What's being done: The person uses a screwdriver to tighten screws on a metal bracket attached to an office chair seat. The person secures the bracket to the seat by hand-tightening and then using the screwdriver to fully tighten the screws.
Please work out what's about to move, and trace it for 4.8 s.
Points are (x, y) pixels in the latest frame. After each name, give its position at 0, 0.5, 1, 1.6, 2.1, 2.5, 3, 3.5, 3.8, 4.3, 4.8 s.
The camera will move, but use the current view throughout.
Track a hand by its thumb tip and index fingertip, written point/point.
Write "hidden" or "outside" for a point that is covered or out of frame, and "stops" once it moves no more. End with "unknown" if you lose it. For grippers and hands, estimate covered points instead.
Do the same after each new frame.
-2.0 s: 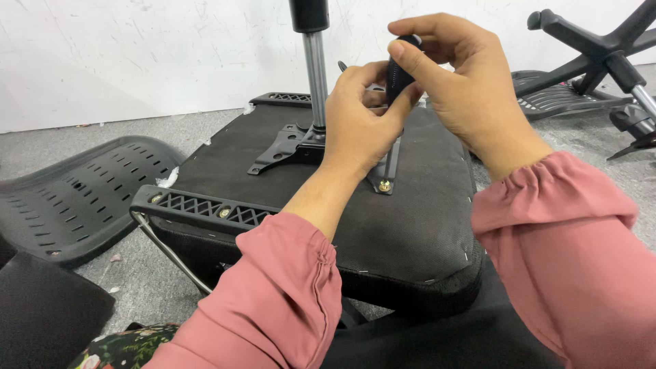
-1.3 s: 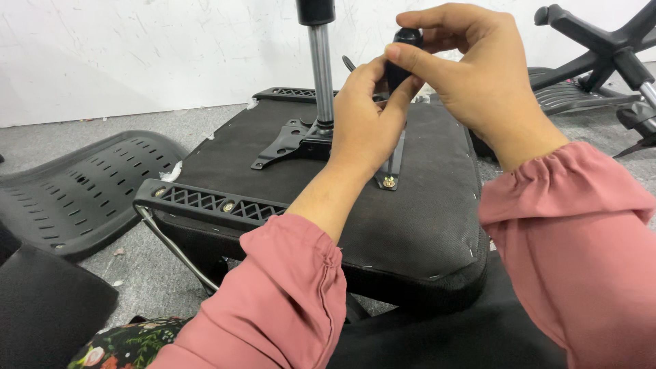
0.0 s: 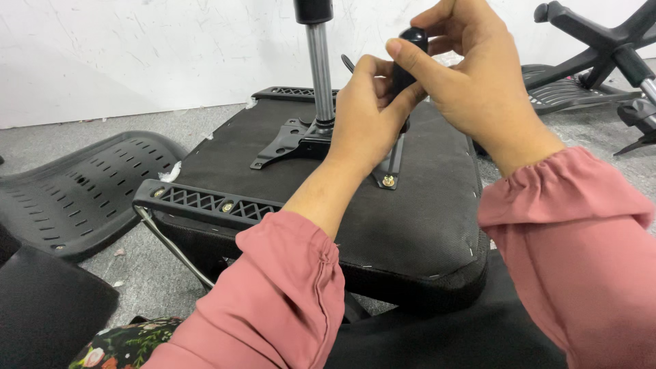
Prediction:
left hand: (428, 81)/(400, 75) (413, 79)/(406, 87) (419, 77)/(407, 59) (436, 70)/(403, 44) (431, 79)/(397, 56) (436, 88)/(408, 73) (426, 84)/(412, 76) (424, 104)/(406, 100) (416, 82)/(409, 97) (407, 82)/(397, 94) (415, 94)/(389, 88)
right hand: (391, 46)/(414, 22) (421, 46)/(414, 7) (403, 43)/(401, 15) (409, 46)/(407, 6) (401, 45)/(395, 16) (422, 47)/(399, 20) (422, 35)/(405, 18) (394, 62)/(389, 24) (405, 43)/(377, 20) (384, 51)/(379, 25) (395, 43)/(383, 20)

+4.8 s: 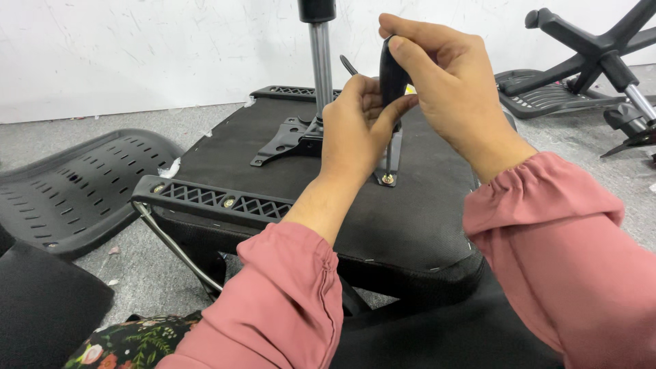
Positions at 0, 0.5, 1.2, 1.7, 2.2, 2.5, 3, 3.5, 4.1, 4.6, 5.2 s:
left hand: (415, 95)/(389, 89) (396, 96)/(397, 96) (416, 95)/(404, 95) (420, 90)/(398, 89) (379, 84)/(408, 104) (374, 84)/(409, 104) (402, 94)/(399, 116) (395, 92)/(408, 109) (417, 107)/(408, 108) (417, 123)/(412, 114) (412, 120)/(409, 109)
right hand: (397, 44)/(385, 22) (398, 41)/(373, 18) (409, 47)/(410, 26) (398, 54)/(401, 21) (388, 60)/(384, 27) (383, 57)/(378, 26) (400, 41)/(393, 13) (411, 43)/(395, 16) (413, 43)/(400, 13) (393, 56)/(386, 29) (399, 49)/(389, 18)

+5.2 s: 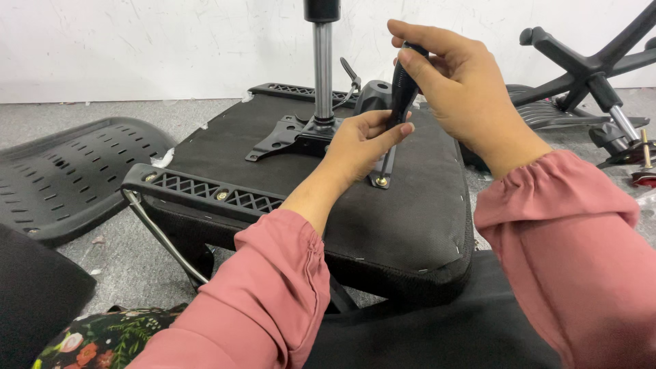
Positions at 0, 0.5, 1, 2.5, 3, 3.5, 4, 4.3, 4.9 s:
left hand: (412, 128)/(409, 118) (415, 125)/(402, 121) (417, 126)/(400, 118) (412, 125)/(401, 137) (421, 119)/(401, 115) (408, 115)/(403, 110) (414, 116)/(414, 116) (416, 115)/(401, 98) (408, 102)/(406, 107)
right hand: (404, 59)/(396, 30) (397, 64)/(401, 34) (401, 64)/(406, 31) (401, 63)/(399, 33) (406, 56)/(401, 35) (416, 54)/(400, 27) (419, 56)/(409, 31) (416, 59)/(412, 30) (418, 63)/(415, 35)

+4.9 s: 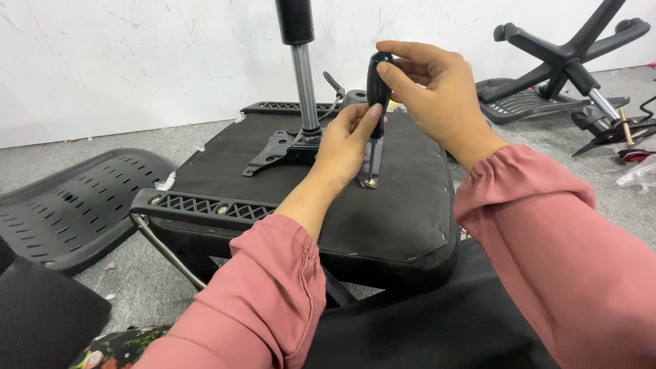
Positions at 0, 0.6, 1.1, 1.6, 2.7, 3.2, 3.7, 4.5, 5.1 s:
left hand: (381, 106)/(383, 111) (377, 119)/(376, 111) (382, 124)/(380, 112) (397, 119)/(389, 118) (378, 113)/(384, 117) (380, 121)/(380, 133) (388, 126)/(384, 127) (389, 124)/(384, 135) (384, 124)/(379, 139)
right hand: (382, 70)/(378, 45) (384, 84)/(391, 51) (388, 82)/(383, 54) (380, 69)/(391, 56) (362, 79)/(379, 47) (366, 76)/(370, 34) (367, 70)/(363, 52) (368, 78)/(359, 45) (360, 86)/(355, 55)

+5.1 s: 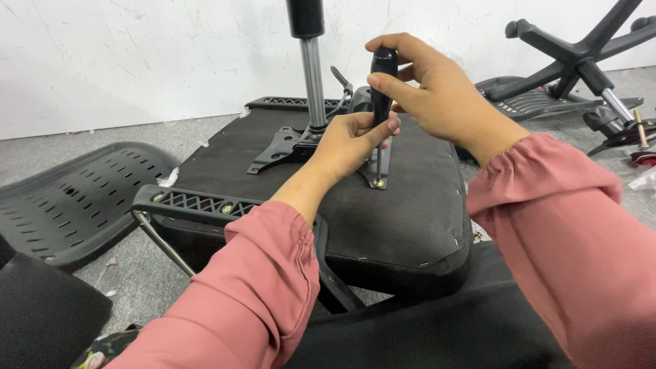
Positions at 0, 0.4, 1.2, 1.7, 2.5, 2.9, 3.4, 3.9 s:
black-handled screwdriver: (381, 110) (382, 111) (388, 110) (405, 90) (440, 149) (419, 160) (416, 168) (419, 166)
left hand: (398, 124)/(392, 139) (389, 135)/(391, 127) (391, 136)/(394, 125) (380, 151)/(389, 140) (356, 173)/(375, 173) (266, 152)/(267, 141) (233, 170)/(211, 165) (226, 176)/(209, 166)
right hand: (376, 84)/(372, 51) (377, 91)/(375, 48) (379, 90)/(384, 47) (407, 62)/(420, 17) (492, 143)/(479, 143) (466, 141)/(478, 150) (455, 143)/(468, 147) (469, 140)/(472, 149)

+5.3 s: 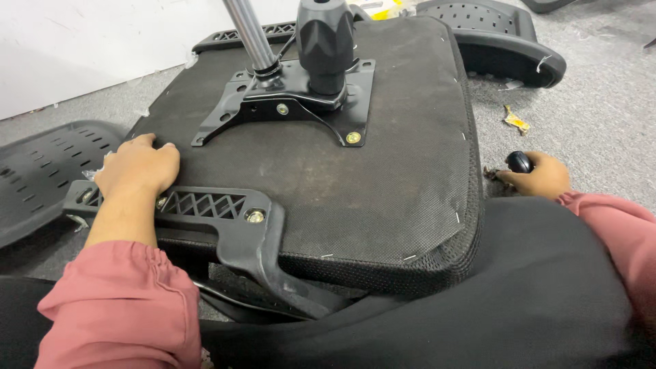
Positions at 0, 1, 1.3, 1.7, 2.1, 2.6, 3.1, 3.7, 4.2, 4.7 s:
black-handled screwdriver: (521, 166) (520, 151) (559, 142) (455, 140) (377, 180) (338, 164) (322, 164) (299, 152) (289, 158) (291, 160)
brass screw: hidden (485, 155) (510, 101) (365, 153) (337, 209) (307, 189) (290, 186) (225, 153) (210, 143) (210, 148)
left hand: (168, 148)/(148, 136) (152, 147)/(145, 145) (141, 152)/(138, 155) (149, 151)/(143, 170) (145, 162)/(141, 179) (191, 151)/(176, 154) (206, 147)/(190, 143) (201, 149)/(192, 136) (212, 160)/(205, 145) (211, 155)/(209, 141)
right hand: (502, 176)/(515, 164) (488, 155)/(500, 145) (516, 103)/(534, 92) (369, 156)/(386, 132) (337, 211)/(348, 188) (305, 195)/(316, 178) (287, 192)/(309, 177) (220, 138)/(228, 149) (215, 133)/(226, 143) (221, 139)/(226, 152)

